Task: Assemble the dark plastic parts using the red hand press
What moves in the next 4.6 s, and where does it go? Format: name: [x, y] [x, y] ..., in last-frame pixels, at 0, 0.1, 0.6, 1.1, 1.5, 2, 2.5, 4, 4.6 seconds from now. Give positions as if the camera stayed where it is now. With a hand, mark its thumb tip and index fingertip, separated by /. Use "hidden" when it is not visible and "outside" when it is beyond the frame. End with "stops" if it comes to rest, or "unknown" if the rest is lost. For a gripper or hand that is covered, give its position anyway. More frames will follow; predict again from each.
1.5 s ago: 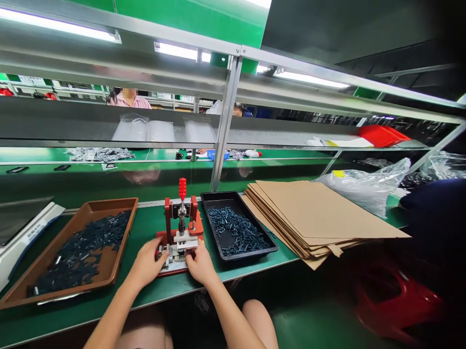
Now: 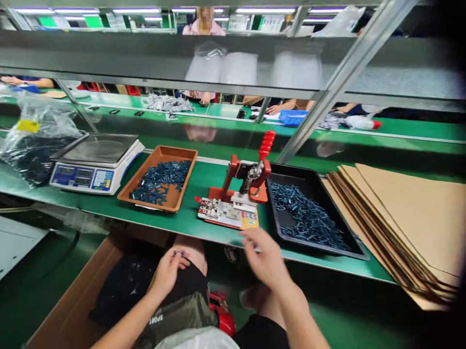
assembled dark plastic part: [180, 254] [156, 258] hidden hidden hidden hidden hidden hidden hidden
small flat dark plastic part: hidden hidden hidden hidden [163, 173] [217, 200] hidden hidden hidden
small dark plastic pin: hidden hidden hidden [276, 206] [270, 208] [248, 214] [250, 213] hidden hidden
left hand: [181, 252]/[184, 254] [160, 255]/[161, 256] [164, 199]/[163, 196] [169, 187]/[167, 188] [163, 176]/[164, 171] [215, 201]/[214, 198] [229, 204]/[228, 204] [229, 214]/[232, 209] [227, 195]/[225, 182]
right hand: [246, 239]/[239, 234] [271, 217]/[265, 214] [272, 210]/[265, 209] [281, 211]/[274, 209] [273, 209]/[268, 207] [251, 219]/[245, 216] [253, 217]/[248, 213] [239, 210]/[233, 204] [243, 209]/[238, 204]

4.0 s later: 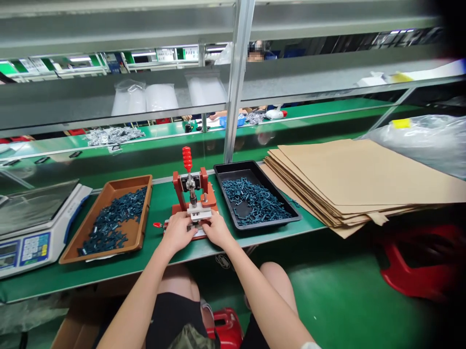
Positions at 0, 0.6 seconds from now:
left hand: [194, 230]/[195, 223] [184, 212]/[181, 200]

